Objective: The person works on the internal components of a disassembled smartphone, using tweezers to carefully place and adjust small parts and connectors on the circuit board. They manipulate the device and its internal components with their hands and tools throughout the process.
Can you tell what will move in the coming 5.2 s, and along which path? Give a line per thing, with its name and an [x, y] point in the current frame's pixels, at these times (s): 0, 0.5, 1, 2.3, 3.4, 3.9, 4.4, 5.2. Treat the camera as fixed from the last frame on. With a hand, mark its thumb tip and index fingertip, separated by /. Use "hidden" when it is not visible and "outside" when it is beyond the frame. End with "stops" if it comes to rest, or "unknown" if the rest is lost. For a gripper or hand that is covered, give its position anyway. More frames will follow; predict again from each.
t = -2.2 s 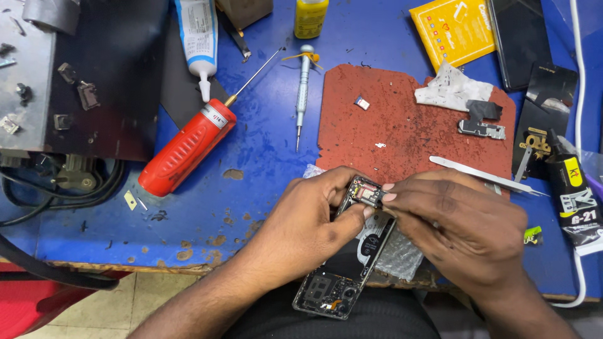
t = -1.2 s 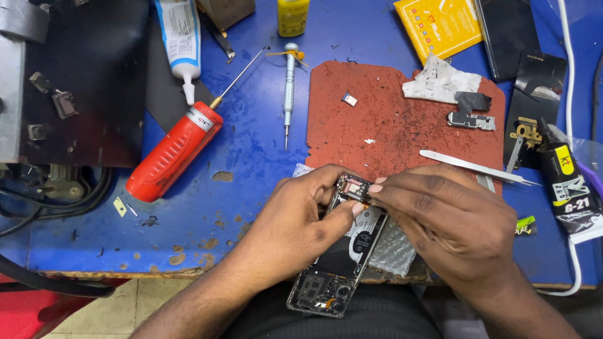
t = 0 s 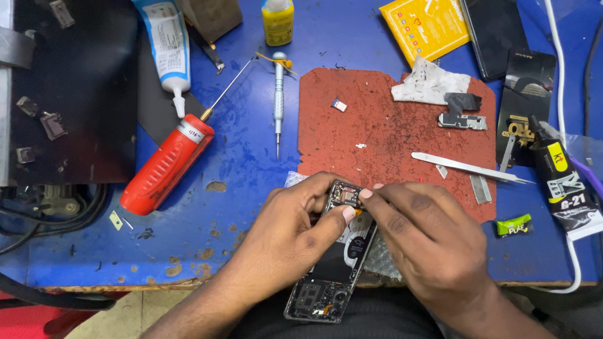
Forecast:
disassembled smartphone: [333, 252] [331, 255] [335, 252] [324, 222] [322, 216] stops
bubble wrap piece: [375, 250] [375, 250] [375, 250] [390, 205] [366, 190] stops
left hand: [349, 213]/[351, 206] [346, 211]/[343, 209] [348, 214]/[349, 211] [369, 215]/[376, 200] [355, 250]/[379, 215] [359, 247]/[378, 214] stops
right hand: [375, 214]/[372, 189] [374, 220]/[369, 193] [387, 201]/[378, 185] [401, 252]/[410, 233] [413, 229]/[401, 209] [403, 220]/[391, 194] [404, 218]/[391, 193] [385, 207]/[389, 192]

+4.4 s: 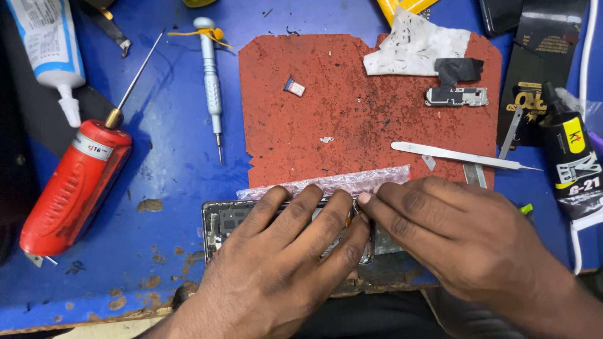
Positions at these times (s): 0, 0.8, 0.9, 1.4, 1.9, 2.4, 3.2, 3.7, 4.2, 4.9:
left hand: [336, 268]/[356, 222] [334, 271]/[354, 225] [332, 272]/[353, 227] [331, 265]/[346, 227] [331, 266]/[342, 227] [327, 270]/[342, 226] [329, 270]/[344, 226] [328, 268]/[343, 227] [329, 267]/[343, 226] [324, 271]/[338, 228]
right hand: [391, 227]/[375, 197] [368, 211]/[374, 189] [366, 213]/[379, 193] [383, 229]/[376, 206] [371, 239]/[366, 210] [370, 221]/[378, 205] [369, 219]/[377, 205] [368, 238]/[368, 210] [370, 244]/[367, 209] [381, 240]/[368, 210]

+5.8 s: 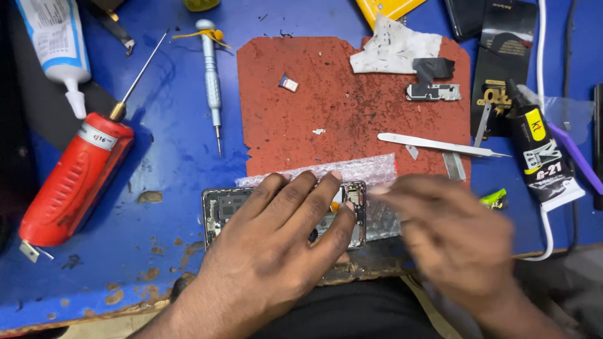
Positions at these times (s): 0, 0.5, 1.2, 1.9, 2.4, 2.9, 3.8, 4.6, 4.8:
disassembled smartphone: [285, 218] [299, 221] [303, 220] [292, 215] stops
left hand: [336, 253]/[344, 208] [346, 273]/[357, 201] [332, 260]/[330, 206] [323, 253]/[321, 201] [325, 253]/[321, 197] [328, 252]/[322, 198] [326, 252]/[323, 199] [326, 251]/[321, 198] [323, 256]/[322, 200]
right hand: [398, 208]/[388, 188] [432, 216]/[429, 209] [387, 220]/[382, 195] [373, 213]/[368, 189] [368, 235]/[362, 198] [396, 224]/[384, 193] [379, 229]/[366, 199] [372, 237]/[362, 202] [414, 213]/[404, 196]

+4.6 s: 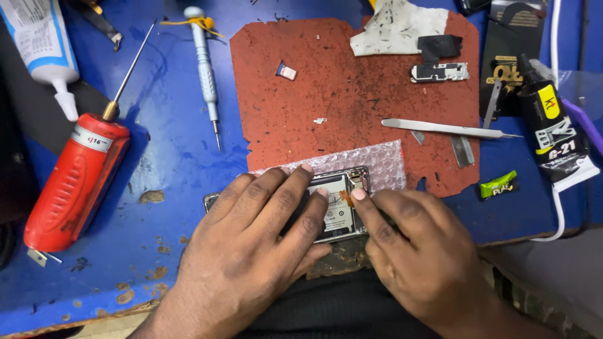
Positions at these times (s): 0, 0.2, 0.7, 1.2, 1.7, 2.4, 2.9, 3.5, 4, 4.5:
disassembled smartphone: [290, 213] [292, 213] [276, 201] [266, 202] [265, 196] [265, 198] [264, 199] [262, 197] stops
metal tweezers: [448, 129] [448, 129] [439, 119] [403, 147] [416, 124] [445, 153] [439, 148] [431, 140] [429, 141] [427, 143]
left hand: [324, 249]/[316, 196] [322, 255]/[318, 198] [312, 267]/[326, 208] [321, 260]/[334, 233] [340, 277]/[325, 230] [342, 265]/[331, 225] [342, 265]/[330, 224] [336, 273]/[337, 225] [336, 269]/[340, 223] [334, 269]/[343, 220]
right hand: [373, 232]/[361, 196] [417, 207]/[406, 189] [472, 145]/[460, 118] [456, 148]/[450, 139] [438, 141]/[446, 133] [387, 184]/[396, 165] [383, 181]/[388, 163] [381, 177]/[386, 160] [376, 180]/[383, 167] [375, 183]/[382, 169]

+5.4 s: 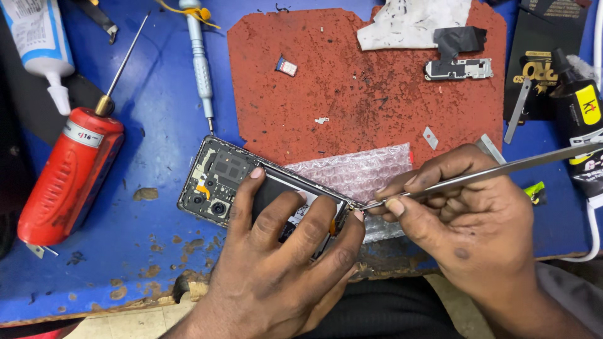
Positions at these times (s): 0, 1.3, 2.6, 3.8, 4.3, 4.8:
disassembled smartphone: [269, 200] [271, 201] [284, 225] stops
metal tweezers: [485, 174] [485, 187] [497, 250] [481, 267] [506, 236] [496, 233]
left hand: [347, 269]/[355, 225] [350, 274]/[349, 234] [353, 278]/[347, 205] [333, 280]/[359, 215] [338, 282]/[359, 217] [340, 279]/[360, 216]
right hand: [402, 205]/[416, 186] [405, 206]/[424, 191] [398, 223]/[417, 211] [384, 225]/[403, 216] [407, 222]/[422, 209] [404, 222]/[416, 210]

